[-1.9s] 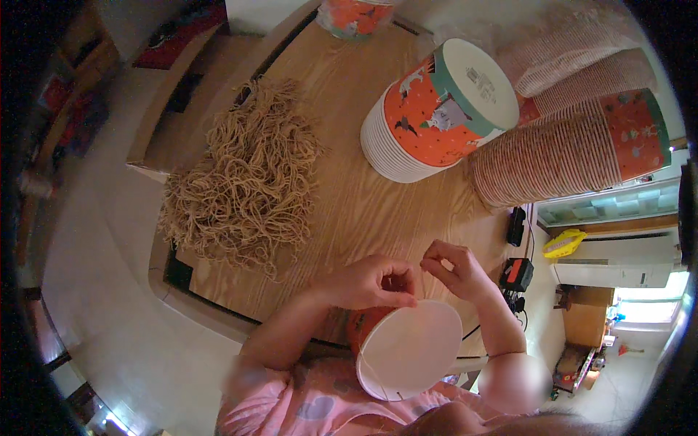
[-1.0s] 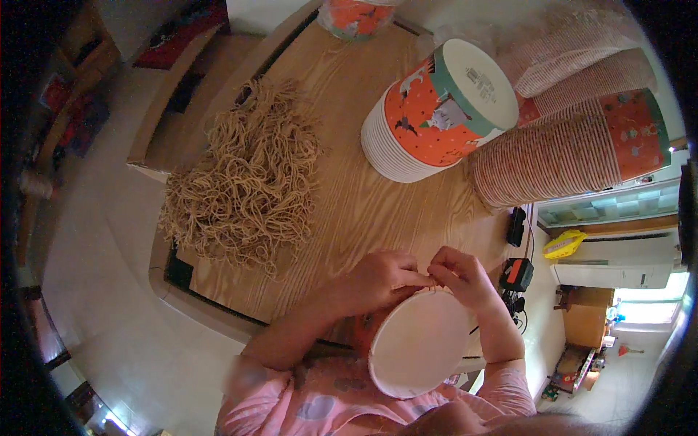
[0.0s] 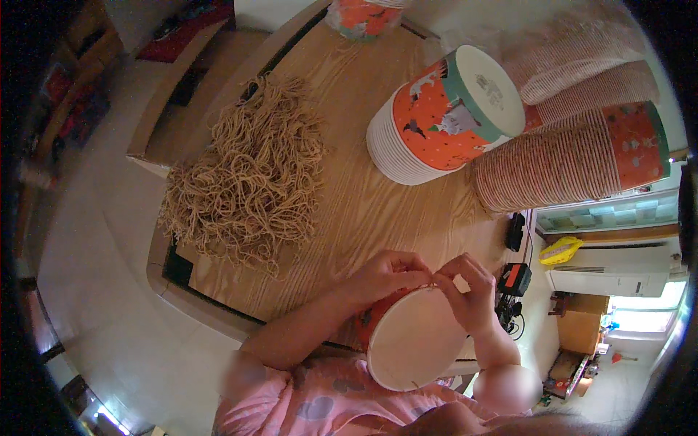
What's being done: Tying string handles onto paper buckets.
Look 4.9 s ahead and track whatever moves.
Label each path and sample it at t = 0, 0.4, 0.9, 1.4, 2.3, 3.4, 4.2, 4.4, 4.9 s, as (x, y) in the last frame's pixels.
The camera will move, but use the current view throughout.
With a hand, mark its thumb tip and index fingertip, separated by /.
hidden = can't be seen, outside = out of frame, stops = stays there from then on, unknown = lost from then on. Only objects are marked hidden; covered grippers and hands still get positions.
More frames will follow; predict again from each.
tan twine string: (433, 282) (431, 281) (433, 280) (432, 280) (383, 330) (378, 331) (382, 329) (388, 327) (391, 327)
left hand: (427, 278)/(429, 278) (427, 277)/(431, 280) (426, 273)/(431, 274) (425, 276)/(426, 271) (422, 273)/(424, 271) (417, 264)/(419, 265) (421, 275)/(423, 267) (420, 276)/(421, 268) (418, 284)/(419, 274)
right hand: (435, 280)/(442, 277) (433, 283)/(443, 281) (439, 295)/(439, 277) (441, 277)/(439, 272) (433, 276)/(437, 270) (433, 278)/(433, 275) (430, 281)/(427, 282) stops

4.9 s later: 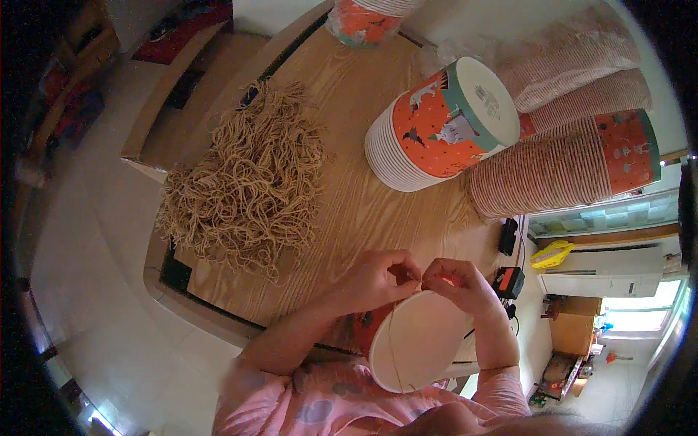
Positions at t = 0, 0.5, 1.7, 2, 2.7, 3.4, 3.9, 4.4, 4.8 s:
orange paper bucket: (412, 339) (412, 340) (413, 339) (413, 338) (413, 338) (404, 344) (403, 343) (391, 353) (392, 349)
tan twine string: (390, 330) (394, 330) (407, 321) (406, 320) (418, 278) (396, 322) (394, 322) (387, 323) (384, 321)
left hand: (417, 288)/(417, 278) (416, 286)/(414, 279) (409, 267)/(407, 266) (415, 283)/(412, 281) (400, 280)/(397, 278) (410, 284)/(406, 279) (401, 286)/(398, 282) (400, 288)/(395, 281) (404, 285)/(401, 279)
right hand: (427, 284)/(425, 284) (428, 285)/(425, 286) (423, 283)/(424, 281) (424, 280)/(425, 281) (431, 285)/(430, 280) (421, 288)/(421, 281) (420, 296)/(420, 292) (422, 308)/(419, 306) (423, 286)/(418, 288)

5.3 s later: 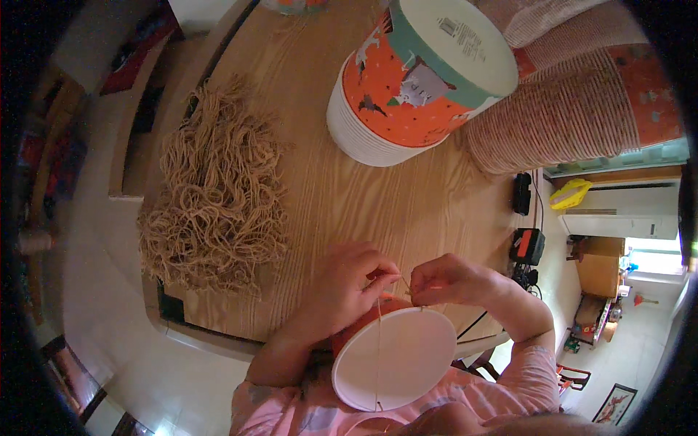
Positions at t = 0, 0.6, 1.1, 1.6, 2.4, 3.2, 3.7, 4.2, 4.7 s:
orange paper bucket: (392, 354) (404, 328) (399, 359) (430, 403) (490, 331) hidden hidden hidden (651, 87)
tan twine string: (380, 322) (467, 314) (412, 325) (444, 405) (460, 352) hidden hidden hidden hidden
left hand: (391, 276)/(387, 271) (342, 298)/(346, 295) (387, 365)/(394, 358) (423, 416)/(442, 418) (427, 366)/(461, 382) (418, 273)/(427, 254) (421, 278)/(429, 259) (420, 280)/(428, 263) unknown
right hand: (415, 301)/(415, 304) (467, 298)/(459, 296) (447, 316)/(437, 312) (467, 363)/(467, 346) (532, 346)/(557, 336) unknown

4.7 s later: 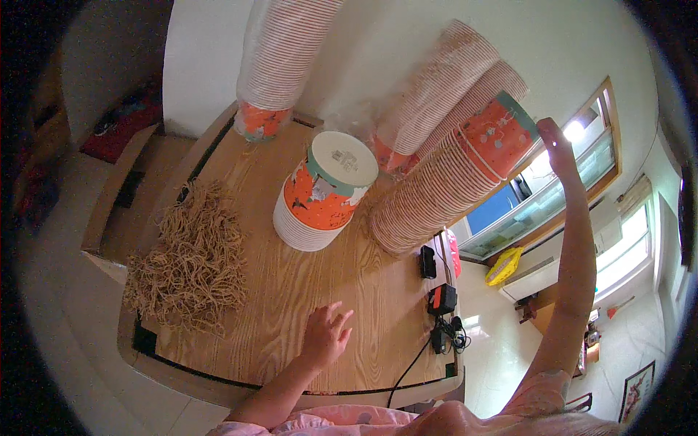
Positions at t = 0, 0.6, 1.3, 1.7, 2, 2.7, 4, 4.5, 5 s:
orange paper bucket: (333, 180) (333, 180) (333, 180) (333, 180) (330, 180) (330, 179) (342, 161) (414, 156) (340, 306)
right hand: (542, 131)/(539, 126) (539, 135)/(537, 132) (509, 147)/(519, 131) (354, 195)/(354, 176) (350, 191)/(348, 180) (354, 187)/(352, 180) (371, 158)/(369, 151) (482, 191)/(481, 177) (392, 284)/(383, 277)

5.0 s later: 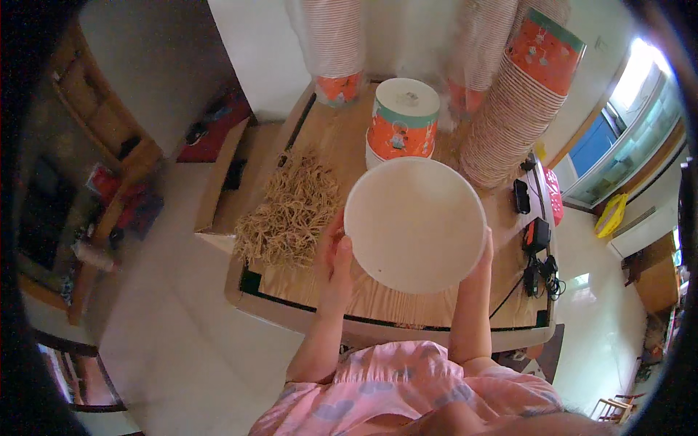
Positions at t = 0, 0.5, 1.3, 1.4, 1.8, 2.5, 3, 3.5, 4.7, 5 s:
orange paper bucket: (414, 225) (398, 313) (424, 286) (424, 286) (421, 290) (423, 284) (421, 292) (421, 292) (421, 292) (419, 286)
tan twine string: hidden hidden hidden hidden hidden (298, 264) (327, 145) (372, 210) (427, 245) (440, 267)
left hand: (343, 237)/(341, 214) (349, 286)/(344, 267) (349, 289)/(347, 281) (349, 289)/(347, 282) (326, 268)/(323, 265) (287, 166)/(288, 158) (323, 156)/(319, 154) (350, 190)/(349, 184) (417, 259)/(406, 261) (432, 270)/(433, 264)
right hand: (473, 209)/(462, 201) (433, 273)/(424, 264) (455, 282)/(456, 273) (454, 283)/(456, 274) (454, 283)/(456, 272) (457, 280)/(457, 269) (484, 270)/(486, 261) (361, 198)/(356, 181) (437, 248)/(433, 232) (461, 267)/(459, 242)

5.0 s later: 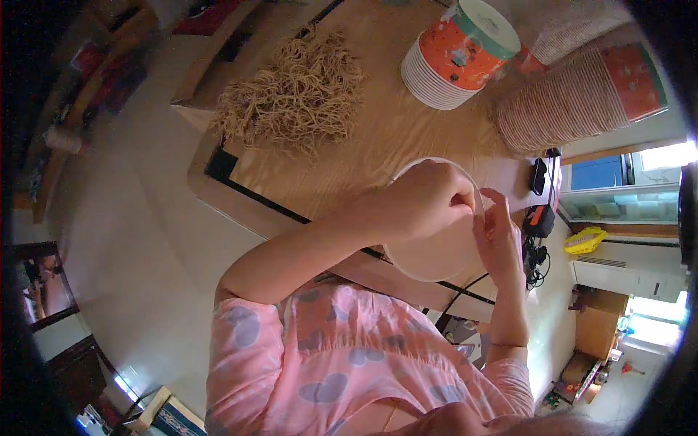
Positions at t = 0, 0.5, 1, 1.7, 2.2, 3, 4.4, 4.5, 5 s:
orange paper bucket: (434, 225) (434, 225) (434, 225) (434, 225) (421, 224) (419, 222) (448, 240) (445, 239) (442, 228)
tan twine string: (476, 214) (473, 218) (470, 208) (396, 182) (385, 179) (385, 181) (471, 185) (470, 178) (468, 177)
left hand: (467, 213)/(467, 206) (465, 218)/(468, 215) (469, 210)/(469, 206) (463, 212)/(462, 208) (464, 219)/(462, 218) (457, 211)/(454, 208) (463, 186)/(448, 179) (464, 182)/(450, 180) (465, 180)/(464, 180)
right hand: (481, 220)/(489, 193) (474, 231)/(479, 212) (469, 225)/(479, 203) (495, 204)/(493, 207) (473, 227)/(484, 215) (486, 211)/(480, 206) (484, 182)/(486, 178) (483, 179)/(485, 175) (477, 171)/(473, 162)

